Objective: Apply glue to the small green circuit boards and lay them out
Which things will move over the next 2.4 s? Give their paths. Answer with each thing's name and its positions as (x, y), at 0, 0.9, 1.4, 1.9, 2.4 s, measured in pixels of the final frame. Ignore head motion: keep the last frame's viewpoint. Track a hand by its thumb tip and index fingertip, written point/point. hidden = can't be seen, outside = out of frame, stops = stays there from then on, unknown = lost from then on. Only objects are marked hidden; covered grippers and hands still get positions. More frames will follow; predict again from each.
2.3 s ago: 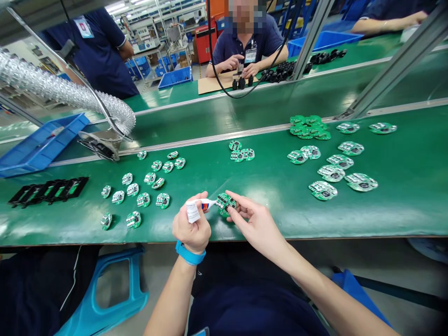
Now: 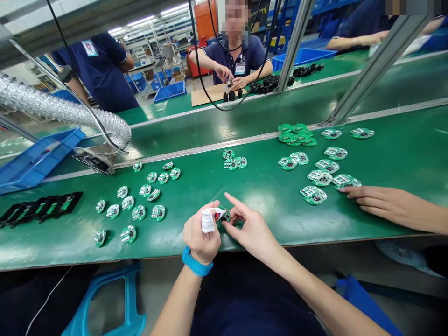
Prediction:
white glue tube: (211, 218) (218, 227) (216, 229) (187, 226) (189, 218)
small green circuit board: (223, 215) (225, 217) (223, 215) (275, 164) (385, 153)
left hand: (209, 214)/(211, 208) (215, 223)/(217, 215) (216, 224)/(216, 215) (191, 220)/(187, 210) (191, 214)/(190, 213)
right hand: (226, 222)/(223, 192) (226, 225)/(224, 192) (226, 224)/(225, 191) (276, 172)/(286, 148) (386, 148)/(395, 147)

